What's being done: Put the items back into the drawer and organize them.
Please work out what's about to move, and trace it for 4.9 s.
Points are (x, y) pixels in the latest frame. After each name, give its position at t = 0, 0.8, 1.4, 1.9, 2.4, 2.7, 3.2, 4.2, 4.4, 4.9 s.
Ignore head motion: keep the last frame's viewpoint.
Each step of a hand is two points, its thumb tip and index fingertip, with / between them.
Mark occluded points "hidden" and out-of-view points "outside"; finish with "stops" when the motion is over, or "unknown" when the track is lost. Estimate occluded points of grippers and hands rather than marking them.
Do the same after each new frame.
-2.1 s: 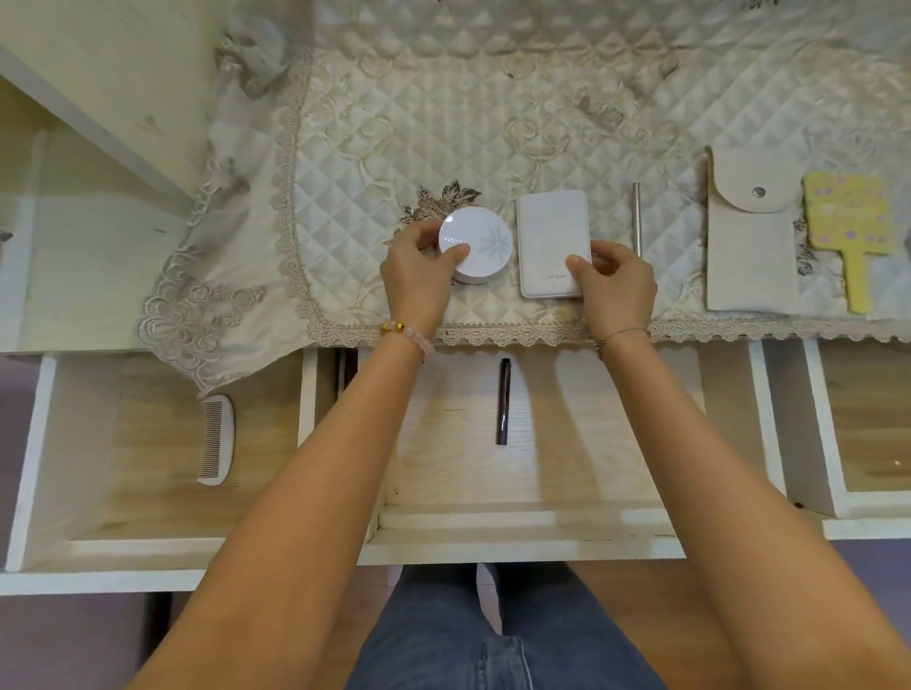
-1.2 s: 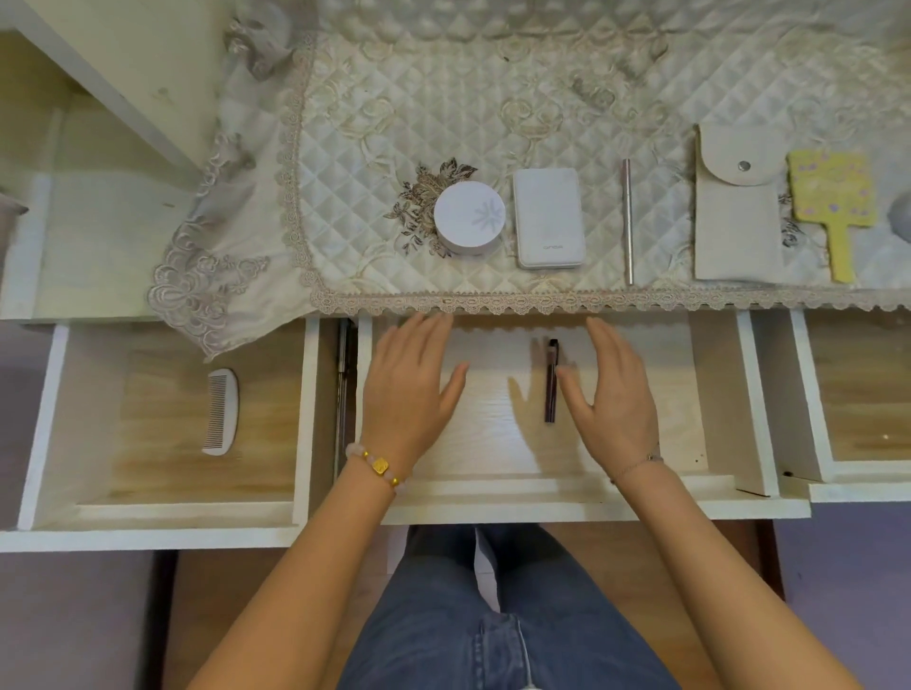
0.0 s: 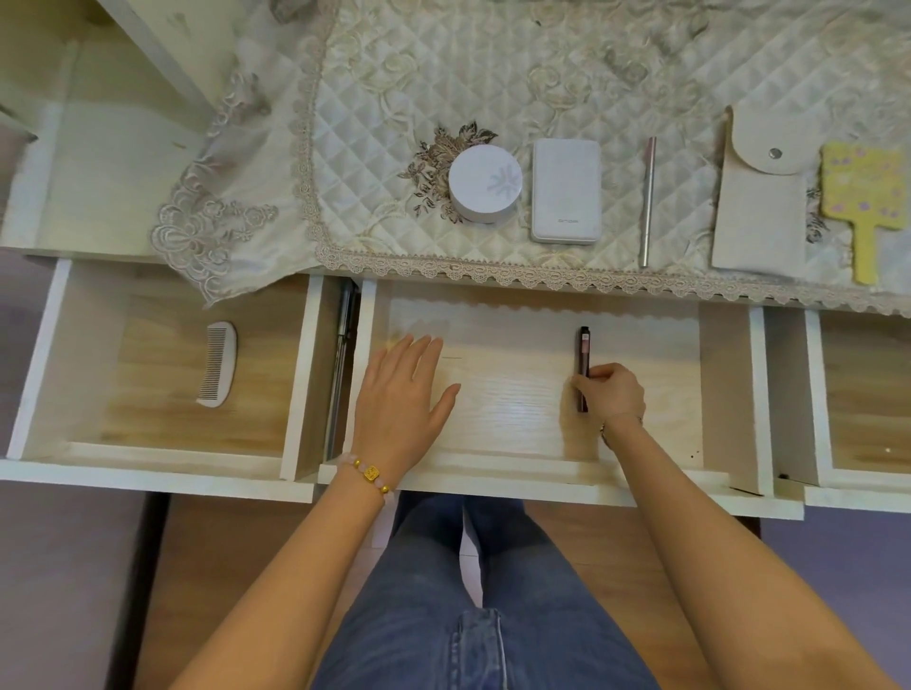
white comb: (218, 364) (218, 364) (216, 360) (223, 361) (173, 344) (157, 303) (290, 188) (318, 179) stops
dark cosmetic pen: (582, 368) (463, 359) (347, 361) (339, 353) (333, 338) (344, 315) (389, 207) (395, 180) stops
left hand: (452, 385)/(433, 344) (277, 398)/(257, 373) (213, 386)/(193, 368) (228, 380)/(213, 370) (161, 363)/(161, 352) (142, 325)/(135, 307) (270, 207)/(270, 188) (276, 194)/(265, 146) (254, 227)/(231, 166) (152, 308)/(125, 224)
right hand: (576, 374)/(585, 372) (457, 369)/(464, 363) (342, 368)/(350, 365) (335, 359)/(345, 355) (328, 344)/(340, 340) (339, 323)/(352, 319) (386, 227)/(395, 209) (397, 197)/(421, 138) (384, 235)/(418, 172) (291, 285)/(341, 196)

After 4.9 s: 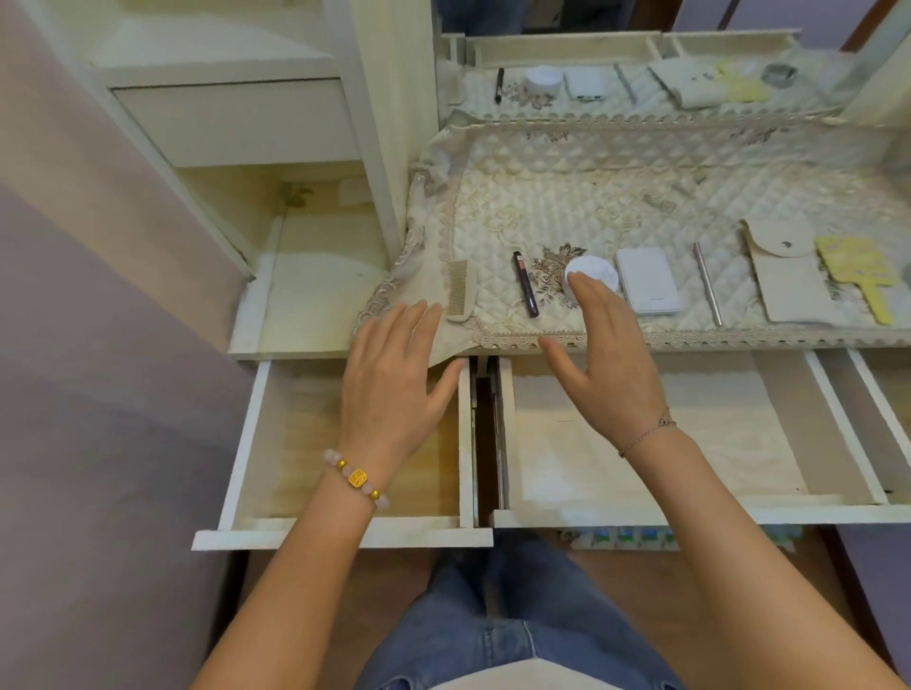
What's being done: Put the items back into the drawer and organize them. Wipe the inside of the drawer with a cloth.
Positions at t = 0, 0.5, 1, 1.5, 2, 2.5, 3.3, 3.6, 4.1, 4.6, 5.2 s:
left hand: (457, 355)/(429, 307) (424, 455)/(359, 413) outside unknown
right hand: (542, 334)/(571, 278) (505, 414)/(500, 338) outside unknown

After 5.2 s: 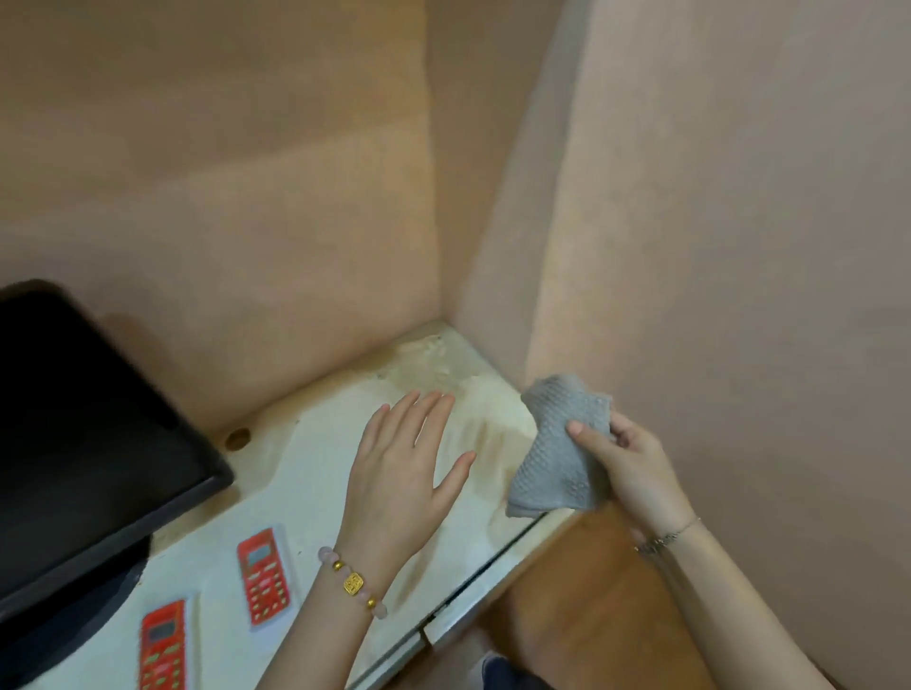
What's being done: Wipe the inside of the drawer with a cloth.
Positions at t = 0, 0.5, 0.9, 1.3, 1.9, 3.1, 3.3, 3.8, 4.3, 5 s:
gray cloth: (561, 447) outside outside hidden hidden hidden hidden hidden hidden hidden
left hand: (468, 449)/(444, 402) (741, 646)/(742, 554) outside unknown
right hand: (569, 424)/(561, 412) outside outside unknown

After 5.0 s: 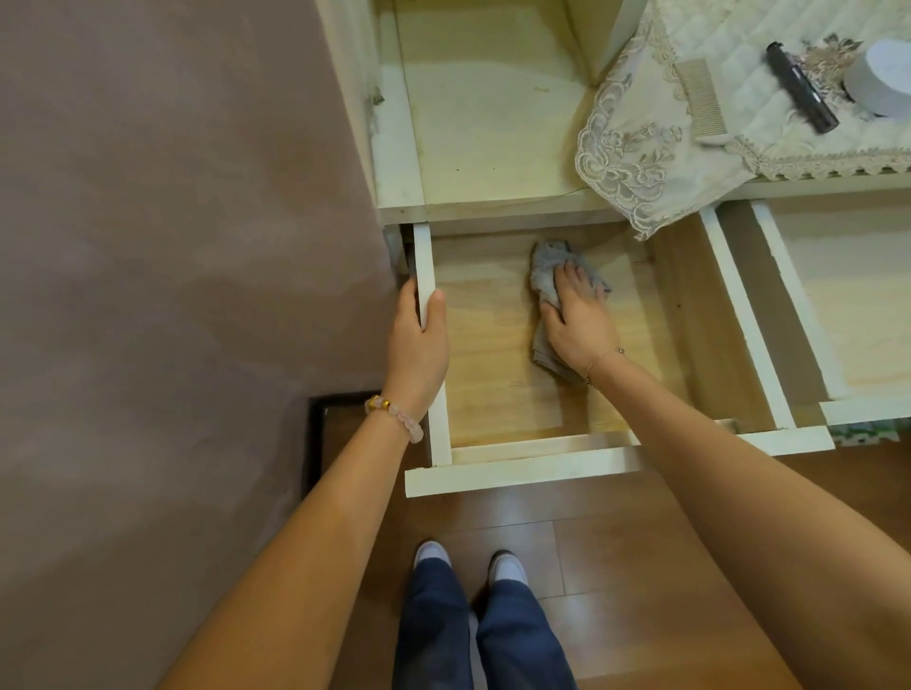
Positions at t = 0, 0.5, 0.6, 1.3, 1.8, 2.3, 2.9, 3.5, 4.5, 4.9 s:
gray cloth: (561, 302) (469, 290) (479, 285) (599, 294) (482, 336) (632, 332) (496, 384) (625, 349) (645, 340) (813, 359)
left hand: (436, 291)/(433, 277) (435, 290)/(429, 275) (434, 291)/(428, 276) (435, 288)/(424, 274) (435, 290)/(432, 278) (434, 288)/(417, 274) (433, 289)/(428, 277) (433, 289)/(421, 274) (439, 307)/(424, 277) (632, 365)/(607, 307)
right hand: (544, 299)/(559, 262) (460, 294)/(454, 258) (474, 282)/(468, 250) (588, 289)/(590, 257) (476, 343)/(456, 309) (626, 338)/(607, 300) (503, 410)/(463, 398) (630, 353)/(598, 324) (649, 319)/(649, 274) (837, 326)/(847, 276)

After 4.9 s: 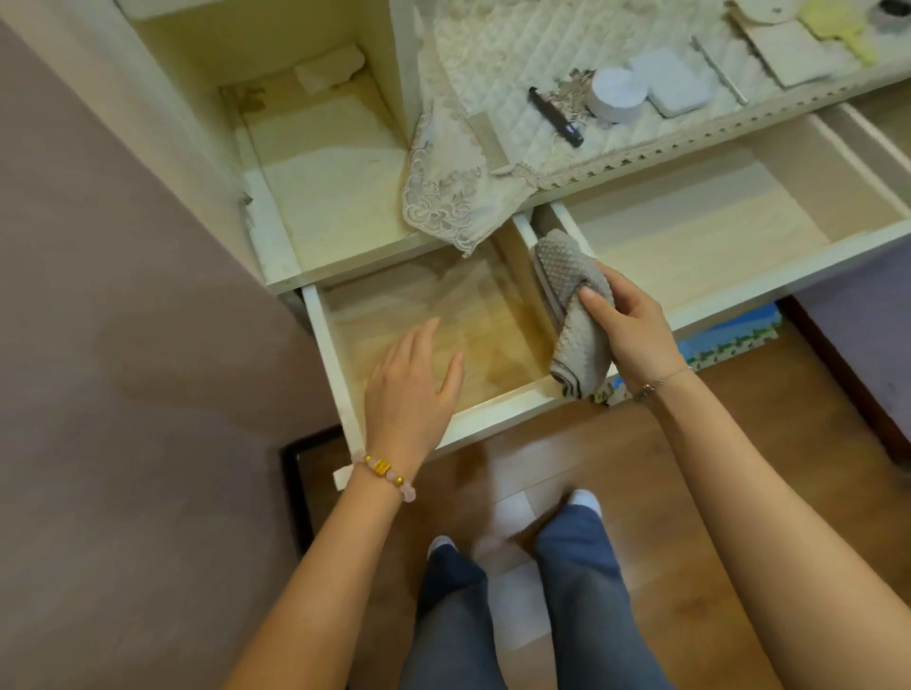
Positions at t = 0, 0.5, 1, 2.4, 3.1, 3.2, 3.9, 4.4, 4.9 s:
gray cloth: (575, 313) (740, 269) (734, 205) (641, 231) (606, 253) (606, 251) (602, 246) (712, 213) (760, 205)
left hand: (457, 351)/(437, 316) (641, 297)/(609, 269) (616, 245)/(568, 231) (590, 255)/(572, 258) (597, 269)/(575, 269) (598, 269)/(580, 268) (589, 248)/(576, 248) (588, 252)/(579, 255) (586, 254)/(576, 258)
right hand: (579, 289)/(578, 255) (743, 244)/(730, 213) (733, 190)/(720, 164) (625, 240)/(611, 218) (590, 251)/(572, 237) (592, 242)/(574, 230) (588, 250)/(565, 235) (700, 208)/(686, 191) (757, 184)/(754, 164)

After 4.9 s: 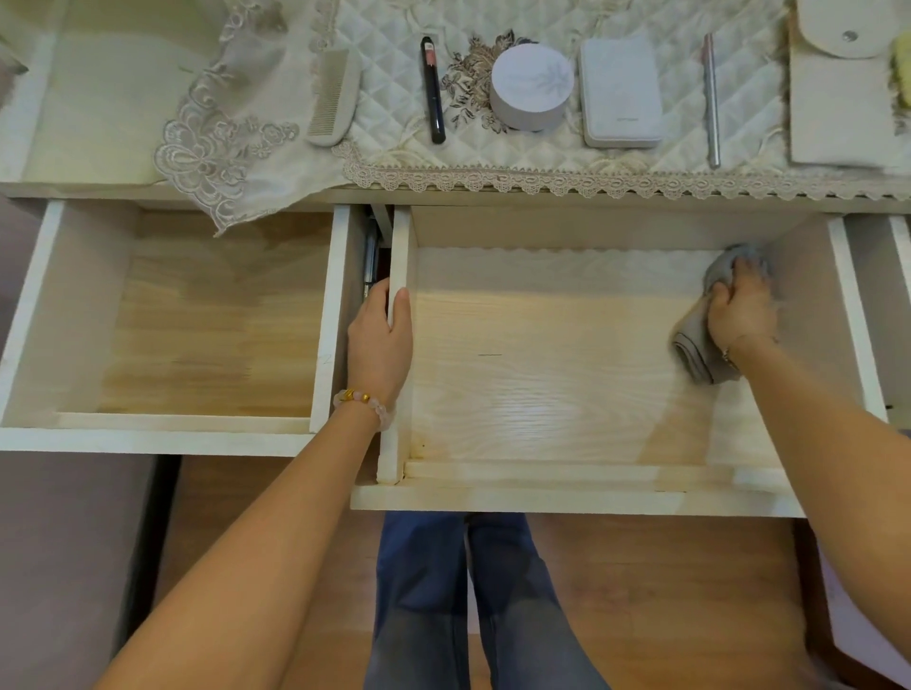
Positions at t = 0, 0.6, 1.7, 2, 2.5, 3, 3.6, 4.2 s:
gray cloth: (722, 313) (643, 317) (547, 328) (669, 331) (726, 345) (521, 335) (562, 385) (696, 386)
left hand: (401, 290)/(408, 290) (402, 291)/(409, 295) (403, 295)/(397, 296) (403, 299)/(390, 299) (402, 300)/(391, 303) (403, 301)/(400, 319) stops
right hand: (726, 283)/(742, 255) (630, 302)/(646, 269) (540, 333)/(523, 297) (658, 323)/(653, 290) (714, 336)/(723, 296) (502, 343)/(485, 299) (552, 391)/(524, 361) (693, 405)/(664, 363)

